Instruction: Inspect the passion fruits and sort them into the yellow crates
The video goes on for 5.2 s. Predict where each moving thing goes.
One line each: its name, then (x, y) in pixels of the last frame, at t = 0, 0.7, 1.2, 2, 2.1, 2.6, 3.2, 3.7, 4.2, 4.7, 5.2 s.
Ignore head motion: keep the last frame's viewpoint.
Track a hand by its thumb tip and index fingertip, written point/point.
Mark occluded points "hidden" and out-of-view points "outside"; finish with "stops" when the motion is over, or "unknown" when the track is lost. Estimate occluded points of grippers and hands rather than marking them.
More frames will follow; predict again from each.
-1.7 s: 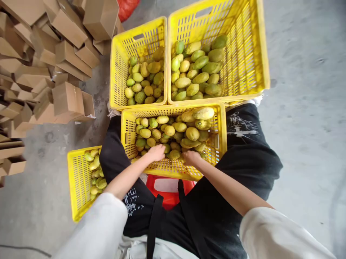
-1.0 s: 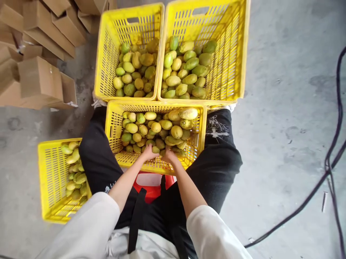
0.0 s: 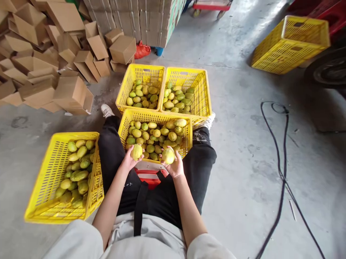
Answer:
yellow passion fruit: (136, 152) (140, 151) (141, 151) (138, 149) (139, 148) (143, 151) (142, 149) (141, 148) (144, 151) (136, 152) (139, 152)
yellow-green passion fruit: (168, 155) (166, 153) (167, 153) (168, 153) (166, 152) (166, 153) (164, 153) (161, 152) (166, 152) (168, 155) (169, 159)
left hand: (135, 145)/(141, 145) (138, 147)/(142, 143) (140, 147)/(141, 144) (134, 147)/(139, 141) (134, 147)/(140, 141) (139, 149)/(143, 143) (139, 148)/(141, 142) (136, 147)/(140, 140) (142, 149)/(142, 146) (134, 144)/(139, 146) (137, 147)/(143, 148)
right hand: (175, 151)/(168, 146) (172, 149)/(165, 146) (171, 149)/(167, 146) (174, 149)/(167, 146) (172, 150)/(167, 144) (168, 151)/(166, 145) (168, 153)/(163, 145) (168, 152)/(165, 144) (168, 149)/(164, 147) (170, 148)/(165, 150) (173, 147)/(168, 152)

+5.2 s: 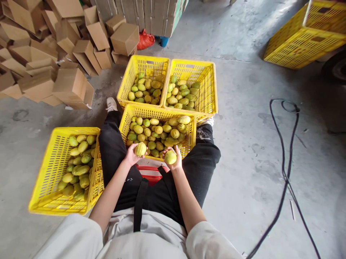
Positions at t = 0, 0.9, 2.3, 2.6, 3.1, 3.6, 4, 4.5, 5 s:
left hand: (138, 144)/(144, 145) (146, 147)/(148, 149) (136, 142)/(141, 144) (136, 141)/(140, 144) (138, 143)/(142, 147) (137, 146)/(140, 147) (136, 143)/(140, 145) stops

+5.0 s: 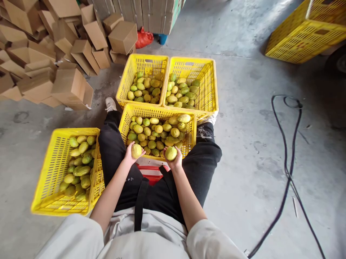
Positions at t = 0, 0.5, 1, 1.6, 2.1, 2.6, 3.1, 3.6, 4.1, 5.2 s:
left hand: (134, 142)/(138, 145) (137, 143)/(142, 145) (139, 142)/(140, 145) (135, 144)/(141, 143) (137, 141)/(140, 145) (136, 143)/(141, 144) (141, 145)/(141, 146) stops
right hand: (175, 146)/(171, 146) (175, 146)/(173, 147) (173, 146)/(172, 146) (174, 147)/(170, 145) (170, 144)/(168, 145) (172, 146)/(167, 146) (169, 144)/(166, 146) (170, 144)/(168, 147) (169, 145)/(164, 148) (170, 146)/(167, 146)

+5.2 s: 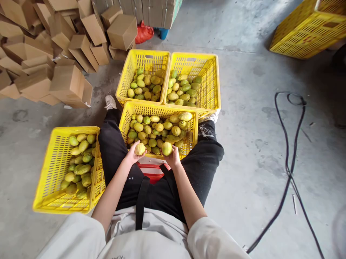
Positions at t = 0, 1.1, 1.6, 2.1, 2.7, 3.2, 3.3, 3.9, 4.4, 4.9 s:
left hand: (140, 142)/(144, 145) (134, 139)/(139, 142) (133, 139)/(137, 141) (139, 140)/(141, 142) (136, 142)/(141, 141) (139, 141)/(140, 143) (137, 140)/(139, 143) (139, 141)/(141, 143) stops

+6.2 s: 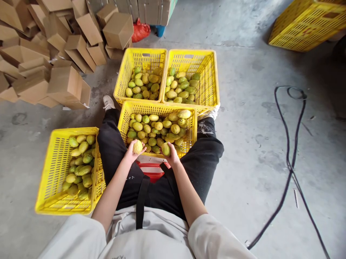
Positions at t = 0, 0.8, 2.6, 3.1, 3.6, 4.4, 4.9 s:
left hand: (137, 140)/(138, 142) (137, 140)/(139, 141) (135, 140)/(139, 140) (137, 140)/(140, 141) (140, 141)/(141, 143) (142, 109)/(145, 111) (145, 139)/(142, 132)
right hand: (168, 142)/(167, 144) (167, 142)/(167, 143) (169, 143)/(167, 142) (166, 143)/(168, 142) (169, 145)/(163, 143) (180, 125)/(182, 122) (173, 135)/(179, 128)

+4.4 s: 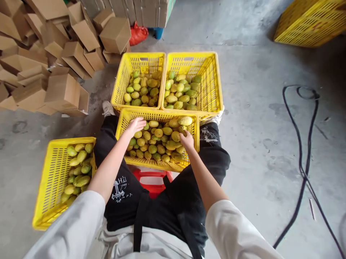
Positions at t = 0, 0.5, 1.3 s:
left hand: (139, 119)/(142, 119) (144, 147)/(141, 139) (146, 148)/(146, 144)
right hand: (180, 133)/(182, 129) (173, 143)/(179, 136) (178, 138)/(177, 138)

